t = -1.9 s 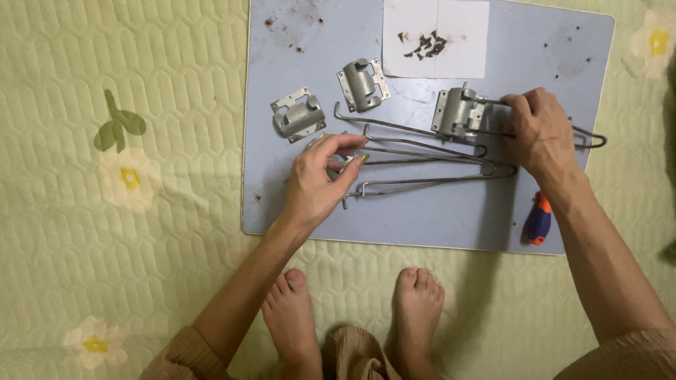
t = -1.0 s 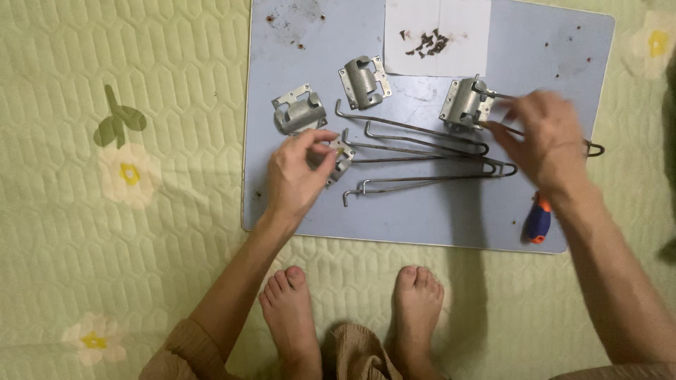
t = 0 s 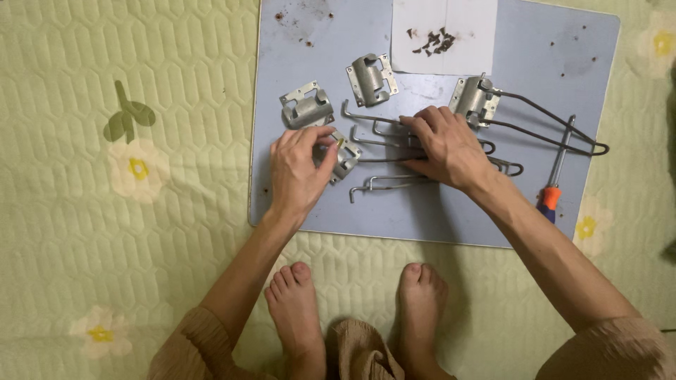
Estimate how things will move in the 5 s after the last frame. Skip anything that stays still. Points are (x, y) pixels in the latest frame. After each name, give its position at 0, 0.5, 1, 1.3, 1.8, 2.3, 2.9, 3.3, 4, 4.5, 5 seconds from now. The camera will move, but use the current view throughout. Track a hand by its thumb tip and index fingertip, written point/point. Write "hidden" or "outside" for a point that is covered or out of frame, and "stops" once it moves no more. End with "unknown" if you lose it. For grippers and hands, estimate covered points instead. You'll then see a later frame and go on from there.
silver hinge bracket: (340, 157) (339, 156) (334, 143) (331, 142) (329, 145) (356, 152) (359, 148) (384, 171) (389, 205) (385, 204) (389, 188)
metal hairpin leg: (444, 161) (444, 161) (444, 161) (446, 162) (444, 165) (447, 162) (478, 166) (499, 177) (524, 181) (534, 190) (537, 180)
left hand: (334, 147)/(331, 131) (352, 182)/(320, 135) (349, 171)/(316, 123) (347, 166)/(311, 119) (346, 167)/(309, 120) (363, 180)/(340, 122) (364, 179)/(349, 118) (382, 207)/(384, 137) (387, 243)/(398, 172) (388, 235)/(392, 176) (393, 221)/(396, 161)
right hand: (409, 163)/(404, 116) (412, 167)/(408, 122) (421, 190)/(422, 148) (413, 189)/(416, 142) (450, 178)/(465, 134) (433, 183)/(434, 138) (460, 183)/(452, 141) (461, 215)/(463, 154) (450, 205)/(475, 176) (435, 211)/(484, 195) (439, 203)/(474, 170)

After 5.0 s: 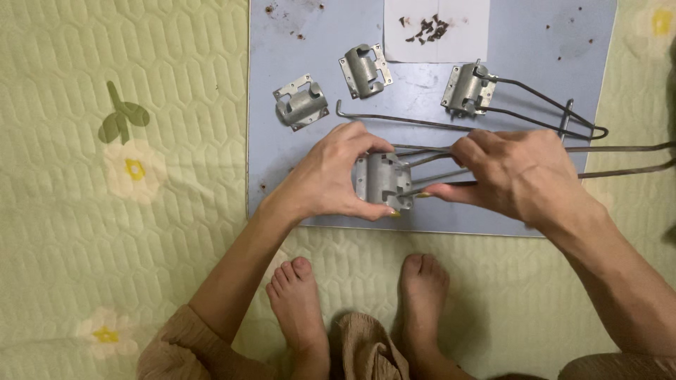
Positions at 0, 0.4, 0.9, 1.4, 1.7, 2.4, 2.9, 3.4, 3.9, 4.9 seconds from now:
silver hinge bracket: (381, 180) (381, 172) (389, 196) (390, 160) (387, 164) (385, 168) (384, 169) (381, 168) (382, 169) (378, 177)
metal hairpin leg: (533, 167) (505, 168) (457, 184) (435, 221) (427, 227) (431, 231) (431, 231) (432, 233) (429, 235) (434, 242)
left hand: (386, 214)/(387, 152) (383, 207)/(383, 141) (393, 172)/(391, 192) (326, 124)/(391, 113) (354, 116)/(396, 111) (368, 128)/(397, 127) (369, 127)/(397, 128) (363, 122)/(395, 128) (364, 122)/(397, 126) (372, 136)/(392, 141)
right hand: (433, 193)/(468, 158) (434, 186)/(465, 158) (440, 174)/(448, 205) (428, 163)/(422, 220) (420, 171)/(415, 225) (423, 172)/(418, 227) (418, 176)/(417, 228) (416, 178)/(415, 230) (412, 181)/(411, 233) (407, 188)/(413, 234)

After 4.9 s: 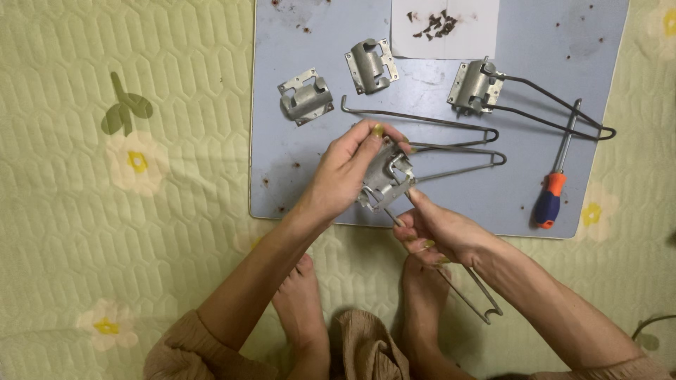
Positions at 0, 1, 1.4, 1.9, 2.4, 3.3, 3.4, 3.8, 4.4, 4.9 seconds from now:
silver hinge bracket: (384, 176) (388, 176) (481, 89) (492, 79) (484, 86) stops
metal hairpin leg: (438, 243) (443, 243) (552, 114) (562, 95) (559, 100) stops
silver hinge bracket: (305, 96) (305, 96) (305, 96) (305, 96) (305, 99) (306, 106) (306, 106) (312, 106) (353, 107) (369, 124)
metal hairpin leg: (439, 163) (439, 163) (439, 163) (439, 163) (439, 163) (424, 168) (425, 168) (430, 178) (453, 181) (458, 176)
left hand: (378, 135)/(399, 140) (379, 136)/(399, 141) (349, 121)/(363, 117) (321, 130)/(315, 112) (273, 135)/(316, 92) (286, 127)/(318, 83) (289, 133)/(316, 86) (325, 143)/(301, 77) (322, 106)/(361, 93) (381, 163)/(360, 87)
right hand: (412, 187)/(417, 234) (419, 180)/(413, 236) (535, 126)/(536, 109) (520, 112)/(543, 76) (481, 137)/(499, 96) (397, 193)/(396, 135) (397, 191)/(396, 137) (429, 189)/(424, 139) (478, 172)/(433, 133) (510, 141)/(444, 135)

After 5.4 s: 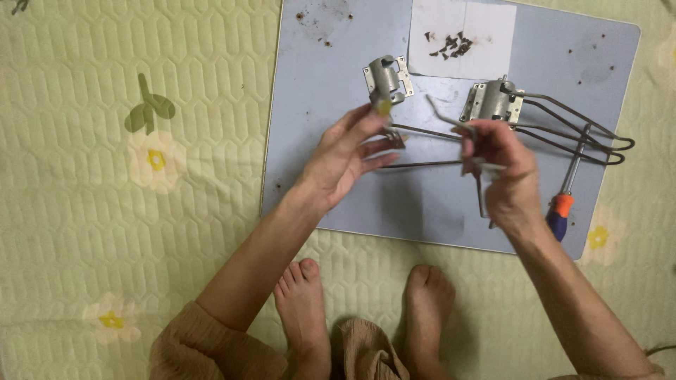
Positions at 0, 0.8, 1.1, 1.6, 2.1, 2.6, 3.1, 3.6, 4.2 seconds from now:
silver hinge bracket: (382, 125) (406, 138) (401, 142) (391, 161) (397, 186) (395, 195) (390, 189) stops
metal hairpin leg: (477, 164) (457, 160) (459, 159) (505, 166) (521, 165) (540, 165) (542, 179) (538, 161) (530, 155)
left hand: (378, 118)/(381, 104) (404, 185)/(387, 95) (397, 180)/(389, 106) (382, 199)/(390, 126) (388, 218)/(399, 153) (392, 225)/(401, 166) (392, 220)/(398, 168) (394, 211)/(401, 166) (390, 186)/(398, 176)
right hand: (509, 160)/(465, 130) (437, 135)/(437, 116) (452, 124)/(438, 113) (467, 199)/(458, 141) (447, 191)/(455, 152) (439, 194)/(460, 166) (431, 198)/(469, 179) (435, 166)/(457, 164) (433, 150)/(451, 161)

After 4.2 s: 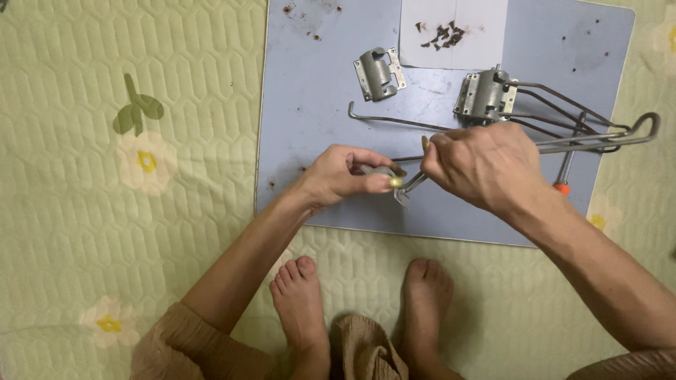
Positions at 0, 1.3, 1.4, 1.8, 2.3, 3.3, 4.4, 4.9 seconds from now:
silver hinge bracket: (388, 182) (408, 173) (412, 169) (420, 174) (424, 182) (410, 175) stops
metal hairpin leg: (528, 148) (473, 193) (476, 196) (474, 197) (477, 194) (486, 190) (495, 195) (495, 196)
left hand: (386, 182)/(395, 172) (386, 137)/(403, 162) (386, 146)/(408, 151) (391, 154)/(412, 161) (385, 170)/(416, 164) (374, 166)/(405, 162) (371, 174)/(406, 165) (375, 169)/(405, 160)
right hand: (429, 145)/(448, 155) (421, 156)/(422, 200) (423, 160)/(422, 195) (414, 172)/(418, 194) (423, 156)/(418, 184) (437, 199)/(444, 180) (443, 193)/(456, 178) (443, 193)/(460, 185)

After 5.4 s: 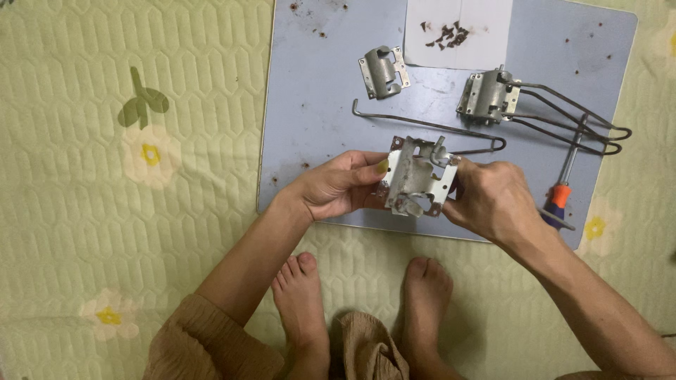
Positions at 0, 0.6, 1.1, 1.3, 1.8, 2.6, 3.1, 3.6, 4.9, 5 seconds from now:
metal hairpin leg: (496, 197) (496, 197) (492, 201) (493, 203) (497, 212) (502, 216) (496, 212) (502, 207) stops
left hand: (380, 168)/(409, 161) (379, 168)/(411, 163) (378, 177)/(411, 165) (382, 171)/(412, 163) (384, 175)/(411, 163) (387, 180)/(415, 146) (387, 175)/(410, 149) (382, 174)/(403, 142) (384, 170)/(415, 132) (381, 171)/(414, 136)
right hand: (440, 193)/(456, 184) (445, 189)/(455, 179) (441, 194)/(453, 182) (442, 194)/(453, 187) (436, 204)/(455, 203) (437, 207)/(455, 206) (433, 207)/(448, 201) (434, 204)/(450, 198) (445, 195)/(458, 193) (443, 198)/(456, 196)

